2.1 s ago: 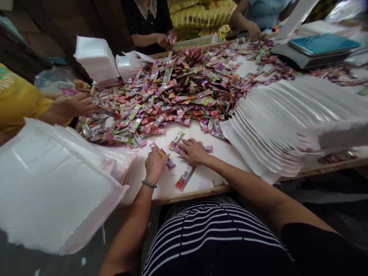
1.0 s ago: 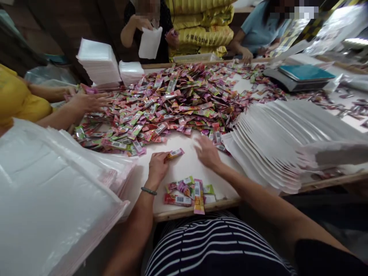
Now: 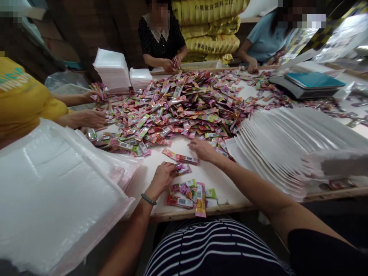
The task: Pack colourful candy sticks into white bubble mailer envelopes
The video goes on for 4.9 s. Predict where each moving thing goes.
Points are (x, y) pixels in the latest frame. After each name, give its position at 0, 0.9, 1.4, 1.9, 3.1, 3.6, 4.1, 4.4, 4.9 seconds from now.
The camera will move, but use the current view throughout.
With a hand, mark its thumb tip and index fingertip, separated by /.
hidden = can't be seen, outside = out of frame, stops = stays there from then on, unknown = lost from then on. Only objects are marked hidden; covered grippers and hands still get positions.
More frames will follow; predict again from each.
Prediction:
bunch of colourful candy sticks: (190, 195) (196, 186) (193, 185) (190, 192) (189, 181) (198, 173) (221, 158) (199, 169) (202, 169)
white bubble mailer: (55, 199) (55, 199) (55, 199) (55, 199) (52, 189) (122, 174) (172, 163) (164, 165) (170, 159)
thin stack of white bubble mailers: hidden hidden hidden hidden hidden hidden (173, 180) (166, 188) (166, 188)
left hand: (175, 173)/(179, 174) (208, 200)/(199, 182) (194, 210)/(196, 198) (179, 201)/(180, 182) (84, 230)/(94, 198) (124, 202)/(136, 176) (190, 166)/(190, 167) (187, 160)/(187, 162) (196, 166)/(197, 169)
right hand: (194, 151)/(188, 149) (188, 171)/(184, 168) (200, 197)/(201, 195) (180, 185)/(176, 176) (195, 186)/(185, 176) (199, 175)/(196, 173) (217, 167)/(215, 158) (206, 176)/(197, 167) (200, 174)/(194, 170)

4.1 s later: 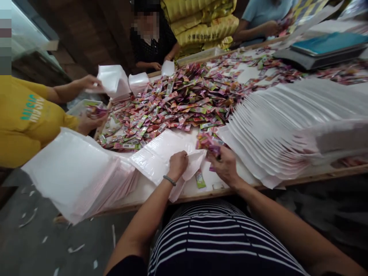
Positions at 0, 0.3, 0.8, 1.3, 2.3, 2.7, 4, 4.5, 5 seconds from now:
bunch of colourful candy sticks: (210, 146) (192, 159) (196, 159) (186, 157) (186, 162) (185, 163) (161, 140) (173, 140) (184, 140)
white bubble mailer: (168, 156) (161, 159) (163, 152) (156, 162) (154, 159) (156, 160) (161, 142) (152, 122) (188, 134)
thin stack of white bubble mailers: (151, 166) (142, 171) stops
purple candy stick: hidden hidden hidden hidden (193, 170) (193, 174) hidden (220, 177) (229, 110)
left hand: (185, 157)/(186, 158) (181, 152)/(182, 154) (187, 156)/(189, 159) (177, 154)/(177, 157) (176, 156)/(178, 157) (177, 161)/(179, 161) unknown
right hand: (207, 155)/(206, 147) (199, 164)/(191, 157) (194, 163)/(190, 161) (181, 168)/(176, 165) (196, 171)/(199, 167) (203, 167)/(198, 164) (165, 157)/(165, 145) (212, 171)/(212, 166) (218, 122)/(219, 109)

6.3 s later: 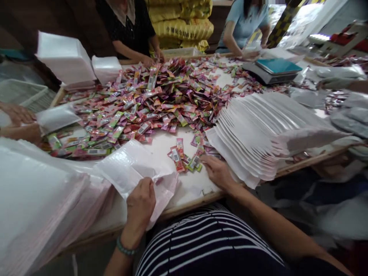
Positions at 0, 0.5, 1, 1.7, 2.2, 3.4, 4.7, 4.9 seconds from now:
bunch of colourful candy sticks: (186, 158) (184, 159) (177, 158) (191, 164) (193, 175) (194, 176) (187, 168) (183, 165)
left hand: (150, 184)/(152, 186) (172, 157)/(180, 154) (171, 159)/(172, 154) (188, 170)/(190, 157) (190, 180)/(191, 167) (189, 181)/(190, 168) (184, 175)/(185, 158) (172, 195)/(178, 178)
right hand: (203, 166)/(193, 161) (198, 161)/(196, 160) (179, 146)/(179, 143) (203, 148)/(197, 141) unknown

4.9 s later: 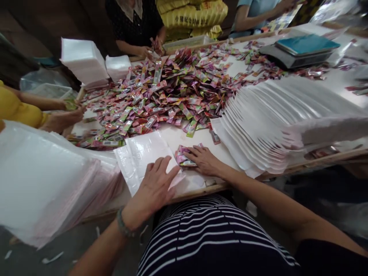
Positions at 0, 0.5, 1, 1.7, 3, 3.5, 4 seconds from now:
white bubble mailer: (148, 159) (152, 157) (162, 153) (173, 146) (192, 124) (204, 137) (214, 146)
bunch of colourful candy sticks: (187, 156) (186, 156) (197, 154) hidden (183, 130) (201, 147) hidden
left hand: (173, 182)/(179, 167) (146, 182)/(158, 171) (170, 162)/(176, 160) (197, 167)/(200, 144) (198, 135)/(174, 120) (193, 163)/(185, 139) (208, 164)/(202, 157)
right hand: (189, 169)/(183, 153) (191, 160)/(186, 149) (200, 160)/(197, 156) (201, 151)/(196, 149) (180, 160)/(193, 127) (202, 158)/(198, 140) (224, 155)/(221, 152)

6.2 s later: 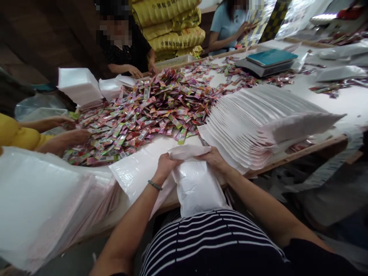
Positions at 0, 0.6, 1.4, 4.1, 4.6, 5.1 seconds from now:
white bubble mailer: (195, 180) (197, 185) (195, 189) hidden hidden hidden
thin stack of white bubble mailers: (138, 176) (138, 176) (138, 176) (146, 185) (101, 168) (20, 189)
bunch of colourful candy sticks: hidden hidden hidden (132, 143) (150, 156) (170, 170)
left hand: (185, 162)/(180, 158) (166, 173)/(176, 166) (167, 183)/(178, 173) (137, 193)/(129, 181) (91, 214)/(88, 198) (55, 207)/(4, 194)
right hand: (194, 158)/(197, 156) (212, 167)/(207, 170) (205, 176)/(200, 174) (138, 149)/(129, 147) unknown

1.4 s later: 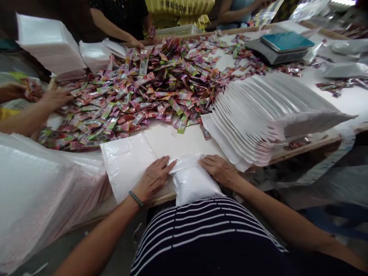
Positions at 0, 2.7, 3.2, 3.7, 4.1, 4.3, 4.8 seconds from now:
thin stack of white bubble mailers: (129, 165) (140, 174) (85, 158) outside outside stops
bunch of colourful candy sticks: hidden (124, 127) (146, 144) (167, 160) (174, 157) (171, 155) (169, 165)
left hand: (164, 173)/(175, 163) (131, 184)/(122, 171) (75, 217)/(68, 200) (19, 213)/outside (164, 172)/(160, 151) (163, 172)/(158, 152) (159, 181)/(161, 168)
right hand: (204, 168)/(199, 165) (131, 135)/(120, 132) unknown

